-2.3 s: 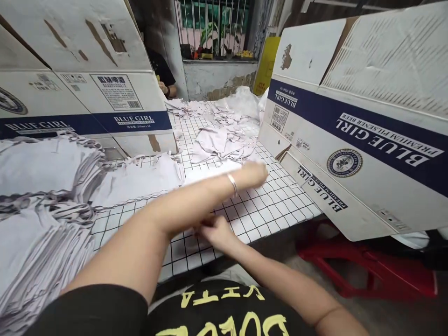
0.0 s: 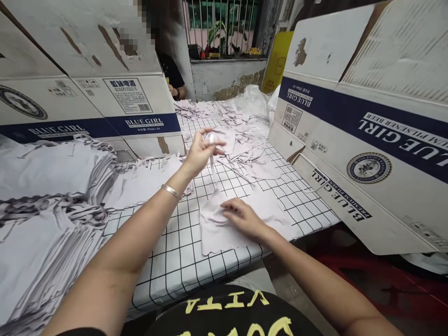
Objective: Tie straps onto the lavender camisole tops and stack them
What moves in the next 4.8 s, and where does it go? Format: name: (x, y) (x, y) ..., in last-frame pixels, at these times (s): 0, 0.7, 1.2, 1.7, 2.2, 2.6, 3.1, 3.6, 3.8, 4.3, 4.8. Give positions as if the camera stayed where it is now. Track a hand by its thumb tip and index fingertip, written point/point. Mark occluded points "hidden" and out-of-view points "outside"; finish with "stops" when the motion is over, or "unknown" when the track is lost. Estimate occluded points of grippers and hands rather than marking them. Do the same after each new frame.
lavender camisole top: (242, 220) (239, 223) (239, 224) (235, 230) (237, 230) (237, 230) (237, 228) (232, 227) (232, 227) (233, 228) (236, 224)
left hand: (215, 145)/(214, 130) (232, 177)/(234, 144) (221, 218)/(214, 218) (222, 221)/(221, 223) (222, 218)/(219, 223) (221, 217)/(218, 221) (220, 217)/(218, 221) (216, 215)/(214, 220) (217, 216)/(214, 220) (218, 216)/(214, 222) (218, 266)/(220, 236)
right hand: (225, 212)/(221, 207) (229, 188)/(229, 182) (234, 196)/(233, 194) (224, 205)/(225, 203) (217, 213)/(219, 213) (216, 213)/(218, 212) (216, 214)/(220, 214) (212, 211)/(216, 209) (210, 212)/(215, 211) (214, 214)/(218, 215) (204, 178)/(202, 179)

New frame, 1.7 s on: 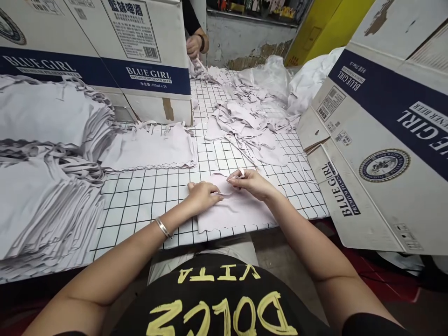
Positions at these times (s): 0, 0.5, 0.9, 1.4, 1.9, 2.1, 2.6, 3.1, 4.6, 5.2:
lavender camisole top: (236, 207) (238, 208) (238, 208) (238, 206) (234, 205) (234, 205) (234, 205) (239, 202) (238, 201) (248, 200)
left hand: (224, 197)/(222, 199) (225, 194)/(220, 199) (223, 194)/(220, 197) (222, 193)/(220, 197) (218, 191)/(216, 196) (219, 192)/(216, 195) (220, 192)/(216, 197) (215, 237)/(220, 211) (258, 140)/(261, 139) (283, 148)/(295, 150)
right hand: (230, 182)/(230, 181) (221, 189)/(222, 189) (219, 189)/(221, 189) (220, 189)/(223, 191) (216, 186)/(219, 185) (214, 187)/(218, 187) (217, 189)/(220, 192) (211, 152)/(209, 153) (261, 175)/(269, 173) (288, 159)/(283, 162)

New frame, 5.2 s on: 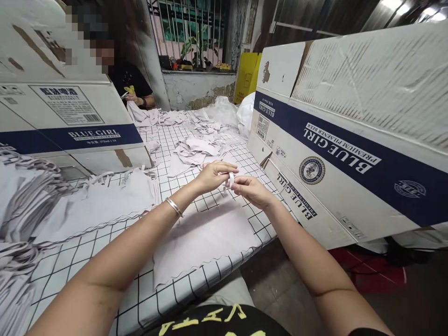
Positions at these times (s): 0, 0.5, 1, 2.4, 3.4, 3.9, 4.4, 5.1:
lavender camisole top: (206, 235) (208, 235) (204, 240) (204, 243) (175, 255) (27, 171) (95, 195) (105, 190)
left hand: (229, 174)/(240, 173) (215, 227)/(210, 225) (214, 223)/(209, 225) (216, 220)/(210, 229) (100, 269)/(100, 255) (1, 163)/(13, 160) (86, 203)/(81, 199) (128, 185)/(125, 174)
right hand: (231, 185)/(231, 187) (222, 204)/(224, 203) (215, 210)/(217, 208) (216, 217)/(219, 220) (249, 207)/(254, 201) (159, 144)/(154, 138) (154, 195)/(150, 192) (187, 154)/(192, 149)

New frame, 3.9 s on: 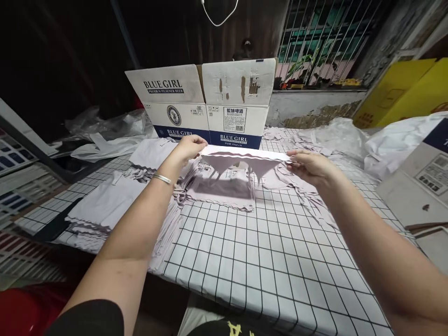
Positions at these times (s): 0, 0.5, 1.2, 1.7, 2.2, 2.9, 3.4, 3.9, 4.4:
lavender camisole top: (242, 161) (229, 182) (236, 182) (236, 189) stops
lavender camisole top: hidden (301, 167) (304, 167) (321, 169) (351, 245) (341, 265) (357, 211) (407, 169) (346, 264)
left hand: (205, 148)/(208, 147) (210, 182)/(208, 178) (240, 182)/(238, 172) (300, 182)/(299, 174) (319, 199)/(310, 201) (336, 247)/(332, 247) (306, 166)/(307, 169) (313, 155)/(311, 155) (266, 253)/(271, 254)
right hand: (289, 160)/(288, 154) (255, 199)/(251, 194) (291, 173)/(297, 169) (335, 157)/(335, 159) (343, 196)/(342, 198) (341, 264)/(356, 256) (382, 244)/(400, 248) outside (414, 324)/(407, 309)

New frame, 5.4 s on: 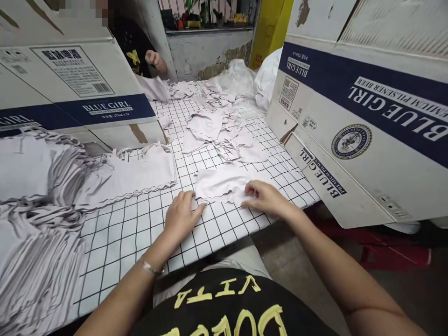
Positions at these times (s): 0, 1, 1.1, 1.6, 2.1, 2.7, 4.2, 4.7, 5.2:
lavender camisole top: (224, 183) (229, 186) (228, 186) (235, 182) (224, 131) (232, 207) (217, 217) (225, 217) (223, 215)
left hand: (201, 203)/(195, 197) (203, 191)/(205, 190) (205, 189)/(206, 189) (188, 186)/(191, 185) (171, 147)/(173, 137) (186, 238)/(192, 240) (194, 171)/(208, 184) (201, 173)/(209, 171) (213, 202)/(205, 204)
right hand: (247, 199)/(251, 192) (254, 193)/(253, 195) (243, 194)/(247, 191) (283, 183)/(280, 178) (282, 141)/(286, 145) (286, 212)/(281, 207) (207, 207)/(204, 203) (202, 209)/(199, 212) (218, 187)/(219, 185)

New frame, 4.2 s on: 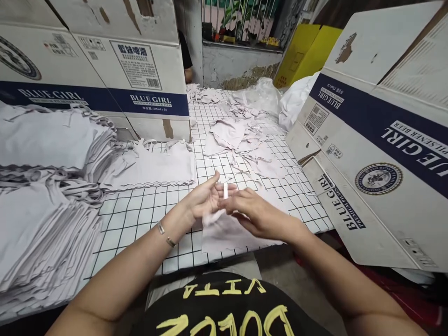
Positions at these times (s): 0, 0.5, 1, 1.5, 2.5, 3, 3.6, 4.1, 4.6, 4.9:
left hand: (221, 175)/(233, 190) (227, 178)/(236, 177) (230, 208)/(222, 208) (234, 213)/(230, 211) (231, 213)/(225, 215) (229, 211)/(224, 215) (230, 212)/(224, 215) (220, 224)/(219, 213) (207, 240)/(232, 235) (213, 245)/(230, 229)
right hand: (235, 212)/(233, 208) (226, 213)/(220, 215) (240, 195)/(240, 193) (242, 197)/(243, 192) (228, 209)/(236, 206) (235, 208)/(237, 207) (229, 208)/(235, 206) (225, 186)/(224, 188) (208, 177)/(208, 173) (203, 174)/(212, 173)

